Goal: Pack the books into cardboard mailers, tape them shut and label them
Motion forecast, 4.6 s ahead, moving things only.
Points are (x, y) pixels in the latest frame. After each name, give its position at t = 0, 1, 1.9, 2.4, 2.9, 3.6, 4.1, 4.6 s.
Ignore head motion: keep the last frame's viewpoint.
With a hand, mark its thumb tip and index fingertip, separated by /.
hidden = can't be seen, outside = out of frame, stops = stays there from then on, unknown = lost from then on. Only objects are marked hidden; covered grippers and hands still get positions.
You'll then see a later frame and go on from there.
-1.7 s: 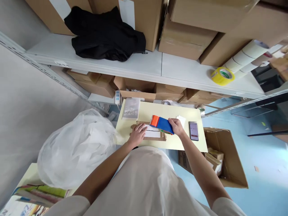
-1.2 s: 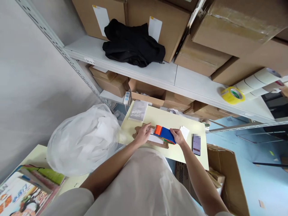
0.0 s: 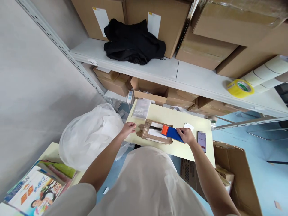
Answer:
small cardboard mailer box with white labels: (157, 133) (156, 132) (160, 131) (162, 131) (163, 132) (162, 133) (162, 134) (157, 133)
blue and orange tape dispenser: (173, 133) (171, 134) (183, 137) (182, 139) (181, 139) (184, 141) (187, 144) (186, 148)
left hand: (138, 125)/(135, 127) (145, 126)/(142, 123) (150, 139)/(157, 125) (169, 146)/(173, 129) (168, 145)/(170, 138) (168, 145)/(170, 137) (165, 138)/(168, 127) (144, 132)/(142, 124)
right hand: (177, 128)/(182, 136) (174, 128)/(180, 137) (186, 133)/(190, 141) (185, 136)/(187, 143) (180, 135)/(181, 139) (174, 139)/(174, 139) (186, 147)/(186, 147) (167, 147)/(174, 135)

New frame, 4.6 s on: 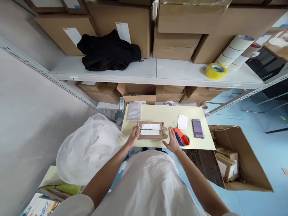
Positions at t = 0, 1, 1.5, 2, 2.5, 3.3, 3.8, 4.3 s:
small cardboard mailer box with white labels: (151, 130) (153, 131) (153, 131) (154, 132) (154, 132) (156, 124) stops
left hand: (139, 132)/(136, 125) (143, 130)/(141, 125) (141, 142)/(141, 131) (141, 127)/(138, 121) (148, 137)/(145, 127) (148, 136)/(142, 118) unknown
right hand: (165, 141)/(169, 128) (163, 133)/(165, 129) (164, 142)/(166, 136) (171, 133)/(173, 127) (164, 144)/(162, 127) (165, 133)/(171, 121) (164, 135)/(171, 122) (163, 136)/(171, 122)

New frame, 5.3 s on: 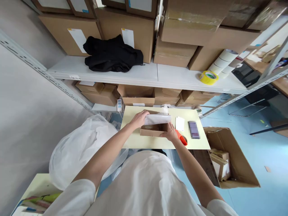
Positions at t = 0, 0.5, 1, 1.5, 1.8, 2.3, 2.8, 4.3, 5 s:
blue and orange tape dispenser: (182, 139) (182, 139) (182, 139) (182, 139) (182, 139) (182, 139) (182, 139) (163, 120) (163, 121)
plastic-wrapped grey book: (157, 119) (155, 126) (151, 126) (151, 126) (151, 126) (151, 126) hidden hidden hidden
left hand: (144, 118)/(150, 115) (146, 125)/(150, 123) (141, 128)/(137, 117) (141, 137)/(143, 126) (140, 134)/(142, 126) (140, 129)/(139, 119) (147, 133)/(144, 120) (151, 121)/(150, 120) (153, 120)/(150, 124)
right hand: (161, 135)/(168, 122) (162, 136)/(167, 122) (167, 132)/(174, 121) (167, 137)/(165, 126) (166, 135)/(164, 131) (164, 130)/(165, 117) (163, 129)/(160, 124) (163, 115)/(167, 120) (163, 115)/(165, 121)

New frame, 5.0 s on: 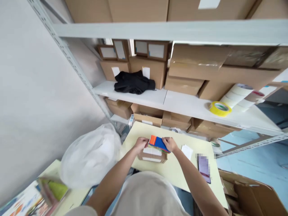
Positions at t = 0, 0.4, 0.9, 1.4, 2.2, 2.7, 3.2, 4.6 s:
small cardboard mailer box with white labels: (153, 154) (153, 154) (153, 151) (154, 150) (149, 148) (148, 148) stops
blue and orange tape dispenser: (160, 144) (167, 146) (166, 147) (167, 150) (170, 154) (178, 157) (169, 159) (183, 170)
left hand: (151, 140)/(148, 145) (135, 142)/(132, 145) (141, 149)/(140, 150) (146, 163)/(149, 140) (145, 161)/(149, 141) (159, 163)/(163, 148) (161, 166)/(162, 156) (138, 157)/(137, 143)
right hand: (162, 138)/(164, 146) (168, 140)/(171, 147) (167, 143)/(169, 147) unknown

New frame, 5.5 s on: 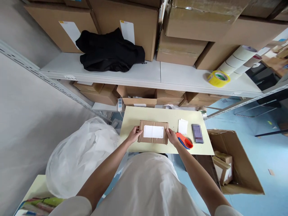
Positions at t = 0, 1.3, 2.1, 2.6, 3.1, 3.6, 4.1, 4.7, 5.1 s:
small cardboard mailer box with white labels: (153, 132) (152, 127) (154, 126) (154, 126) (155, 127) (151, 128) (150, 128) (156, 123) (156, 122)
blue and orange tape dispenser: (184, 141) (184, 141) (179, 131) (179, 130) (171, 146) (166, 144) (165, 149) (168, 123) (169, 129)
left hand: (142, 130)/(141, 127) (155, 137)/(154, 126) (178, 121)/(172, 119) (173, 123)/(172, 123) (163, 124)/(162, 123) (162, 128)/(162, 124) (155, 134)/(157, 131) (161, 125)/(163, 116) (161, 125)/(163, 116)

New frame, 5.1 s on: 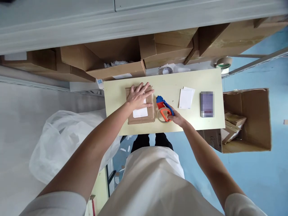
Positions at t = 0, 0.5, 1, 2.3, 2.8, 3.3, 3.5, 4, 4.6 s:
small cardboard mailer box with white labels: (140, 106) (138, 107) (132, 108) (136, 106) (136, 107) (129, 108) (129, 108) (129, 110) (129, 115)
blue and orange tape dispenser: (164, 109) (161, 126) (157, 104) (159, 107) (159, 126) (155, 104) (160, 117) (161, 108) (164, 123)
left hand: (152, 106)/(154, 92) (145, 101)/(141, 88) (139, 107)/(137, 94) (143, 108)/(139, 90) (141, 105)/(132, 90) (146, 108)/(142, 91) (146, 110)/(142, 94) (147, 114)/(145, 98) (124, 120)/(117, 108)
right hand: (167, 119)/(165, 106) (162, 134)/(163, 119) (160, 111)/(156, 99) (163, 116)/(160, 102) (160, 134)/(163, 118) (158, 111)/(154, 98) (165, 121)/(159, 108) (163, 103)/(156, 97) (171, 135)/(169, 114)

